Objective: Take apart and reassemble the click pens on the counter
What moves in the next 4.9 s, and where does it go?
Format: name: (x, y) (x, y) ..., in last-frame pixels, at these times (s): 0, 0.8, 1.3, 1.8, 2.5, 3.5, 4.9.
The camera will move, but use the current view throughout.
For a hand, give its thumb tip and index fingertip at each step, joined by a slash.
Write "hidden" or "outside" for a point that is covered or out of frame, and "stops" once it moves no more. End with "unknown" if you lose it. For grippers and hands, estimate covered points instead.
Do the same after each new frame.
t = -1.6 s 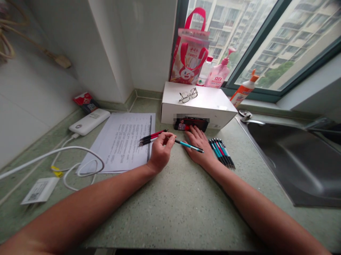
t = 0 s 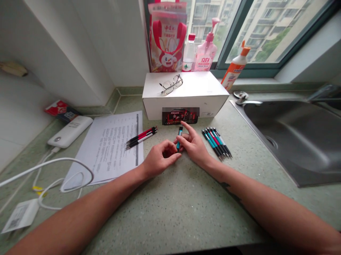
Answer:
teal click pen: (179, 140) (179, 143) (179, 145) (180, 145) (180, 145) (180, 145) (192, 144)
right hand: (177, 137)/(180, 122) (177, 137)/(179, 123) (177, 138)/(178, 126) (177, 138)/(177, 126) (176, 138)/(175, 126) (177, 138)/(177, 127) (199, 142)/(199, 138)

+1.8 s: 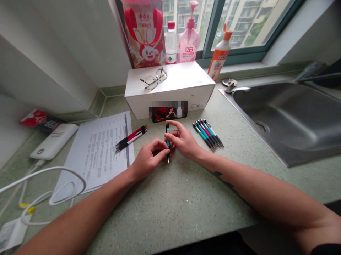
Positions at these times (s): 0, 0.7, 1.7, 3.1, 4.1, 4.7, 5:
teal click pen: (168, 142) (168, 142) (168, 142) (179, 140) (216, 129) (212, 128) (211, 125)
white click pen (barrel): (133, 140) (133, 140) (133, 140) (133, 140) (133, 140) (133, 140) (141, 140)
left hand: (170, 151)/(167, 151) (169, 150)/(167, 150) (169, 151)/(167, 150) (168, 149)/(168, 147) (167, 149)/(168, 142) (163, 147)/(165, 140) (148, 140)/(148, 132)
right hand: (165, 135)/(165, 123) (164, 135)/(163, 122) (165, 134)/(165, 123) (186, 136)/(187, 132) (215, 129)/(214, 125) (213, 128)/(212, 126) (212, 126)/(212, 122)

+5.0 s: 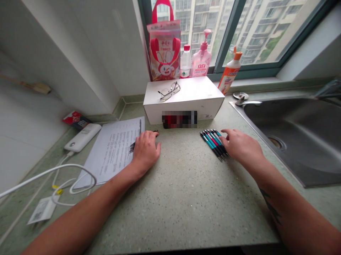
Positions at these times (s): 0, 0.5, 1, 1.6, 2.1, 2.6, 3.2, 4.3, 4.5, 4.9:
teal click pen: (220, 135) (225, 142) stops
white click pen (barrel): (153, 143) (165, 144) (172, 152) (185, 148) (184, 147) (184, 146) (184, 149) (188, 149) (191, 144) (196, 137)
black pen grip section: hidden hidden hidden (172, 151) (171, 148) (173, 147) (175, 148) (174, 150) (174, 147) (168, 144)
thin pen ink refill: hidden hidden hidden hidden hidden hidden hidden (181, 149) (183, 145) (179, 140)
left hand: (159, 143)/(160, 136) (165, 146)/(167, 143) (177, 155)/(177, 151) (176, 154)/(177, 149) (174, 150)/(175, 148) (172, 147)/(174, 147) (174, 149)/(173, 148) (173, 146)/(170, 152) (173, 148)/(173, 149) (166, 145)/(167, 145)
right hand: (221, 136)/(221, 132) (198, 143)/(194, 141) (188, 150)/(189, 152) (194, 143)/(197, 152) (193, 143)/(197, 153) (192, 148)/(192, 147) (184, 151)/(183, 152) (186, 151)/(184, 150) (190, 145)/(188, 144) (198, 140)/(195, 136)

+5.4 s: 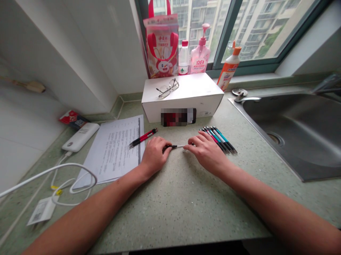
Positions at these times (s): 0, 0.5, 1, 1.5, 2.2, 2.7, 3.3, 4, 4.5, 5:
white click pen (barrel): (189, 141) (183, 146) (181, 147) (182, 146) (186, 143) stops
black pen grip section: (172, 147) (168, 142) (168, 142) (169, 142) (170, 144) (172, 147) (181, 151) stops
thin pen ink refill: (181, 146) (179, 138) (180, 139) (180, 138) hidden hidden (181, 158) stops
left hand: (171, 147)/(171, 147) (167, 144)/(168, 143) (167, 144)/(168, 143) (167, 144)/(168, 143) (170, 146)/(171, 143) (171, 148)/(173, 147) (177, 152)/(176, 151) (177, 152)/(178, 149) stops
right hand: (191, 148)/(184, 149) (186, 145)/(183, 145) (184, 150)/(180, 147) (185, 146)/(183, 145) (198, 138)/(194, 140) (202, 138)/(196, 141) (183, 156)/(183, 148) (182, 152)/(183, 148) (182, 152)/(182, 152) (183, 151)/(179, 150)

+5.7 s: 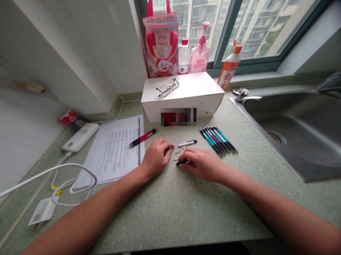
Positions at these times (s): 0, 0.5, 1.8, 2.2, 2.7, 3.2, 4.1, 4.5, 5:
black pen grip section: (182, 161) (186, 149) (183, 150) (183, 151) (180, 151) (181, 152) (185, 161) stops
thin pen ink refill: (177, 159) (177, 159) (177, 159) (177, 159) (177, 159) (177, 159) (184, 153) (184, 152) (182, 154)
left hand: (171, 149)/(174, 148) (174, 149)/(179, 146) (177, 152)/(179, 150) (177, 152)/(179, 151) (177, 153)/(179, 151) (178, 153)/(179, 152) (177, 152)/(177, 151) (174, 151)/(175, 152) (177, 152)/(176, 154)
right hand: (184, 164)/(179, 162) (185, 151)/(183, 149) (182, 155)/(181, 145) (182, 155)/(182, 149) (183, 153)/(182, 153) (183, 154)/(184, 154) (191, 152)/(192, 154) (193, 151)/(194, 154) (186, 152)/(186, 154)

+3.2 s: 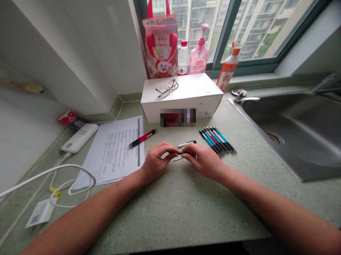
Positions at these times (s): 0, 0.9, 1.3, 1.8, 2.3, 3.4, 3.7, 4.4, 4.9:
black pen grip section: (180, 152) (184, 162) stops
thin pen ink refill: (179, 159) (183, 153) (183, 152) (181, 155) (186, 152) stops
right hand: (183, 155)/(183, 154) (190, 152)/(191, 154) (192, 152)/(193, 154) (185, 152)/(186, 154) (189, 144)/(188, 145) (191, 148)/(190, 149) (192, 146)/(191, 148) stops

